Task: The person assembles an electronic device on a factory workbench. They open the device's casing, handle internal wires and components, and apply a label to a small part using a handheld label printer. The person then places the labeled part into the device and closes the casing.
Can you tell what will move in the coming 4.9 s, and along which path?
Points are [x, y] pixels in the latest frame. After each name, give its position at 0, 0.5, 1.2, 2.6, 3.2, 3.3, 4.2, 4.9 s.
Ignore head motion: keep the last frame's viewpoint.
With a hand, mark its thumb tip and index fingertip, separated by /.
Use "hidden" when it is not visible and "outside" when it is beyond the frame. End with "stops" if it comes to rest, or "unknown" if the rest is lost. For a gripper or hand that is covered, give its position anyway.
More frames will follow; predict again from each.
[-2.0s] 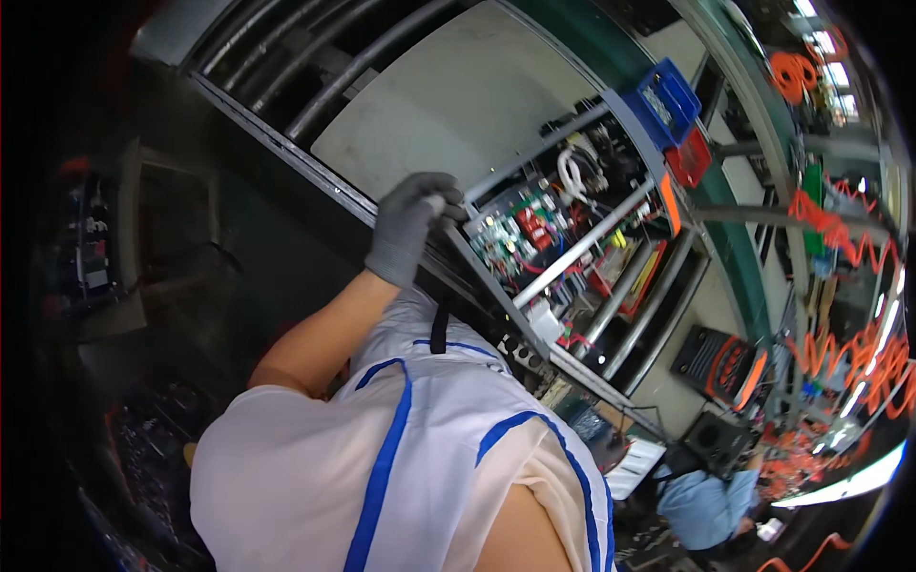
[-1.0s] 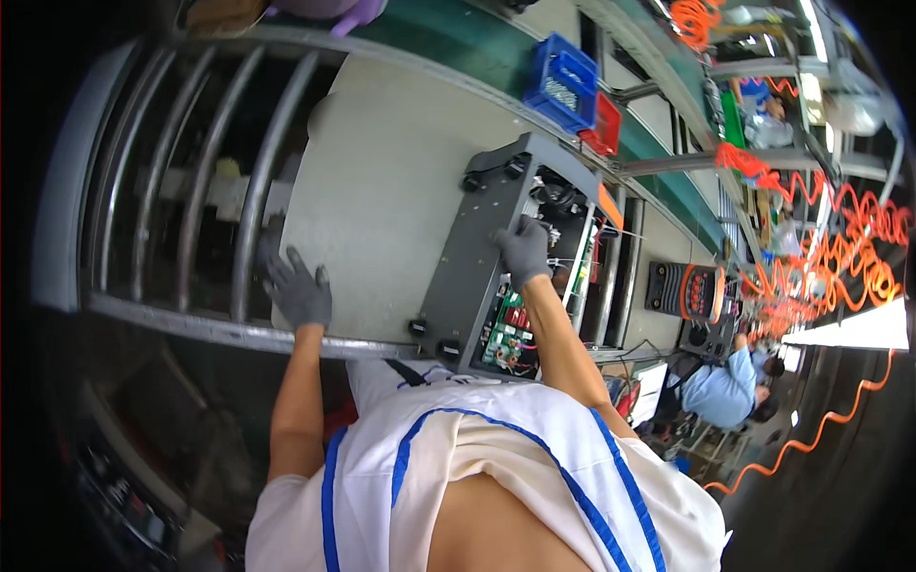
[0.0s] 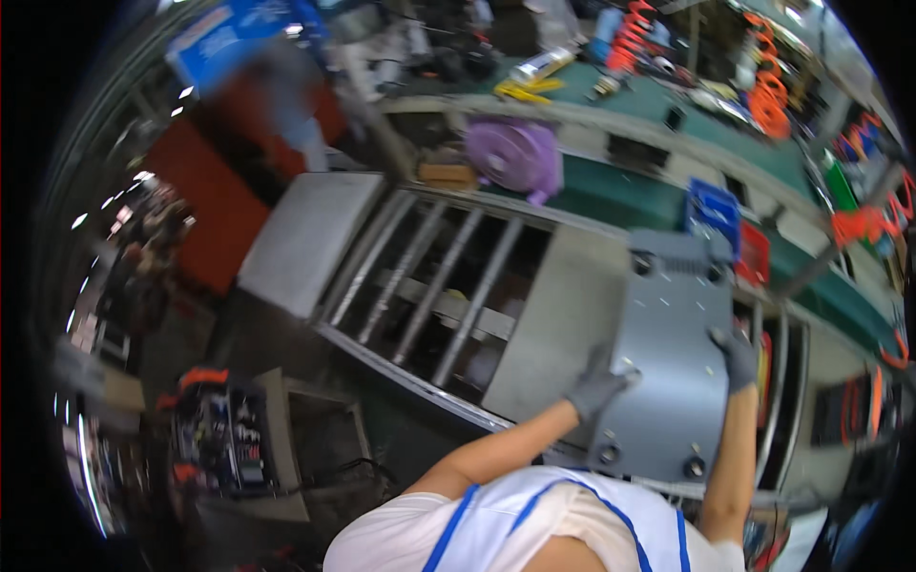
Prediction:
grey metal device casing: [670, 357] [676, 358] [700, 403] stops
left hand: [630, 378]/[622, 346] [668, 353]/[662, 321] [760, 537]/[772, 540] outside outside outside outside outside
right hand: [715, 333]/[714, 313] [766, 379]/[766, 380] outside outside outside outside outside outside

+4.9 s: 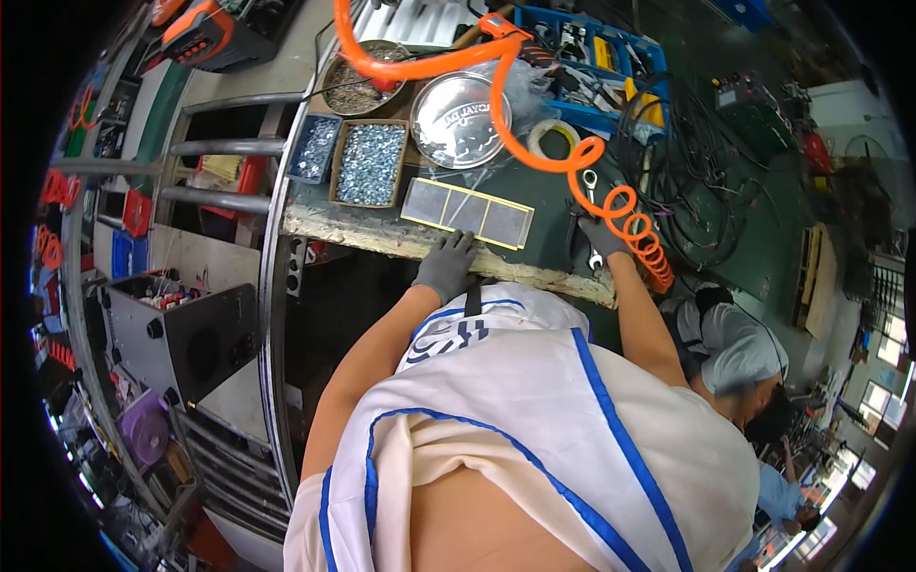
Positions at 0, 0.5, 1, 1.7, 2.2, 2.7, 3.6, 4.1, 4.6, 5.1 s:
round shiny tin lid: [461, 122] [461, 122] [461, 122] [461, 122] [461, 122] [476, 92] [557, 71] [451, 107] [457, 118] [459, 113]
left hand: [474, 279]/[475, 245] [459, 240]/[452, 216] [412, 256]/[407, 240] [439, 290]/[436, 282] [476, 278]/[470, 266] [373, 125]/[368, 124] [468, 184]/[475, 183] [445, 180]/[459, 171] [435, 172]/[451, 173] [440, 188]/[447, 183]
right hand: [584, 215]/[598, 204] [465, 153]/[471, 143] [366, 148]/[372, 138] [605, 199]/[608, 202] [499, 155]/[500, 159] [504, 123]/[505, 128] [570, 122]/[560, 122] [467, 143]/[464, 141] [468, 166]/[466, 164] [527, 198]/[533, 181]

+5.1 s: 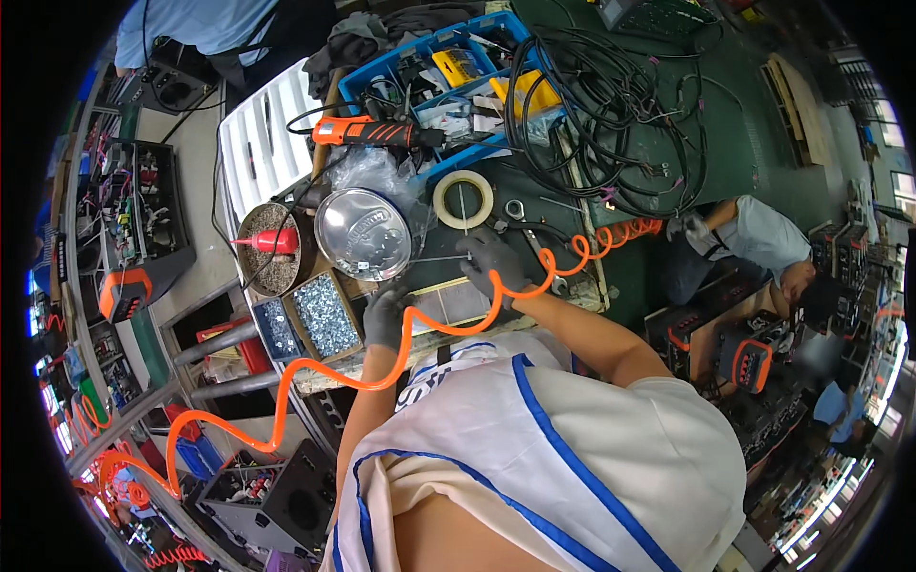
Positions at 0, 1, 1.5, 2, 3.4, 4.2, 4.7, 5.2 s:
yellow sheet of silver labels: [451, 305] [437, 310] [431, 314] stops
round shiny tin lid: [364, 235] [364, 235] [364, 235] [361, 225] [317, 241] [334, 277] stops
left hand: [393, 293]/[397, 282] [447, 320]/[438, 295] [445, 327]/[440, 302] [396, 368]/[378, 362] [367, 391]/[370, 380] [386, 384]/[388, 376] [400, 366]/[402, 357] [392, 348]/[397, 334]
right hand: [469, 266]/[465, 247] [499, 258]/[487, 232] [442, 244]/[447, 225] [413, 201]/[422, 202] [352, 239]/[359, 247] [502, 299]/[507, 295] stops

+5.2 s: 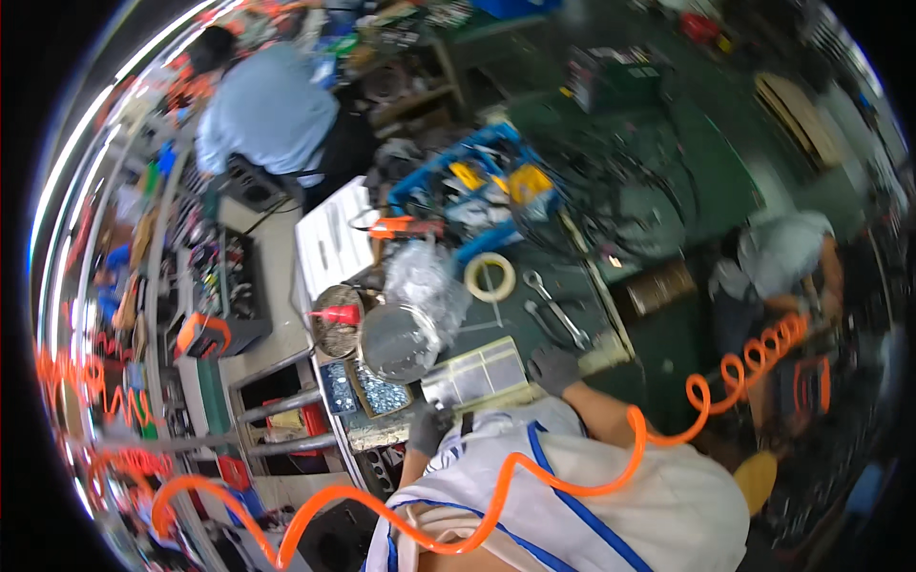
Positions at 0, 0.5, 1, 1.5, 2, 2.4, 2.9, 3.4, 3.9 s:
round shiny tin lid: [398, 342] [405, 346] [394, 374] [387, 388] [386, 370] [383, 372] [372, 433] [363, 454] [382, 471]
clear plastic bag: [426, 286] [426, 286] [426, 286] [426, 286] [411, 281] [423, 299] [418, 303] stops
left hand: [439, 409]/[445, 399] [415, 374]/[429, 371] [407, 421]/[413, 418] [415, 436]/[422, 434] [410, 426]/[416, 423] [407, 422]/[413, 421] [405, 464]/[411, 458] [403, 466]/[408, 461] [393, 485]/[400, 484]
right hand: [532, 362]/[538, 360] [528, 364]/[534, 360] [532, 365]/[539, 363] [484, 340]/[476, 300] [417, 321]/[416, 320] [414, 348]/[415, 349] [418, 328]/[408, 309] [415, 311]/[396, 287] [394, 571]/[356, 548]

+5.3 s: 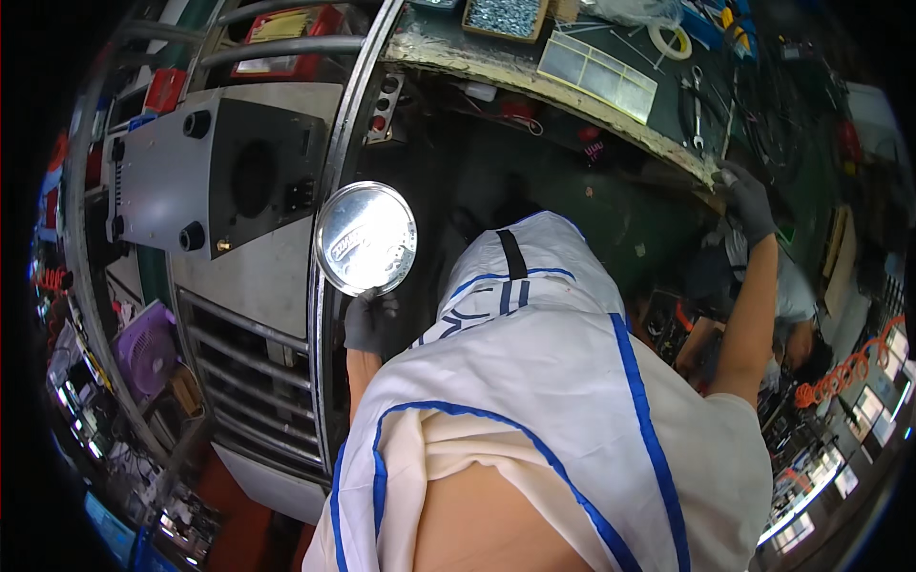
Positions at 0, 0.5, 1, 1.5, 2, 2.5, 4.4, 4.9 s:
round shiny tin lid: [365, 239] [437, 163] outside outside outside hidden hidden outside
red plastic stool: hidden hidden hidden hidden hidden [544, 233] [579, 273] [577, 292]
left hand: [373, 290]/[382, 283] [441, 215]/[455, 213] [492, 20]/[503, 25] outside [491, 74]/[504, 76] [429, 232]/[433, 233] [447, 178]/[446, 180] [468, 237]/[467, 239]
right hand: [727, 177]/[719, 168] [535, 142]/[528, 140] [561, 4]/[557, 11] outside outside [567, 99]/[564, 95] [594, 284]/[607, 283] [548, 251]/[564, 241]

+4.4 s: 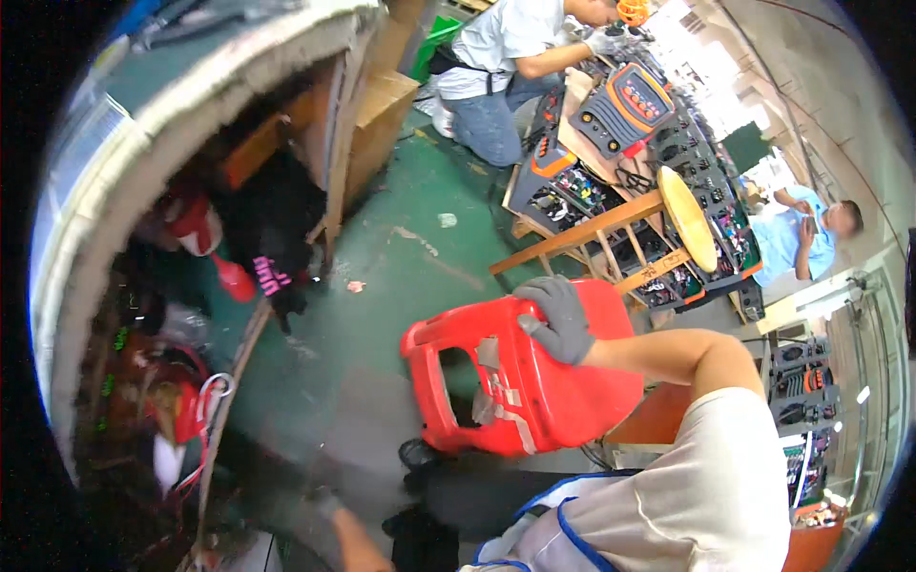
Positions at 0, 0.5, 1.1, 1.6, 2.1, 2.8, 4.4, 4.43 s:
red plastic stool: [522, 369] [636, 431] hidden hidden hidden hidden hidden hidden
thin metal tool: hidden outside [201, 481] [70, 249] hidden hidden hidden hidden
left hand: [318, 487]/[322, 486] outside unknown
right hand: [528, 322]/[528, 294] [466, 434]/[443, 390] unknown

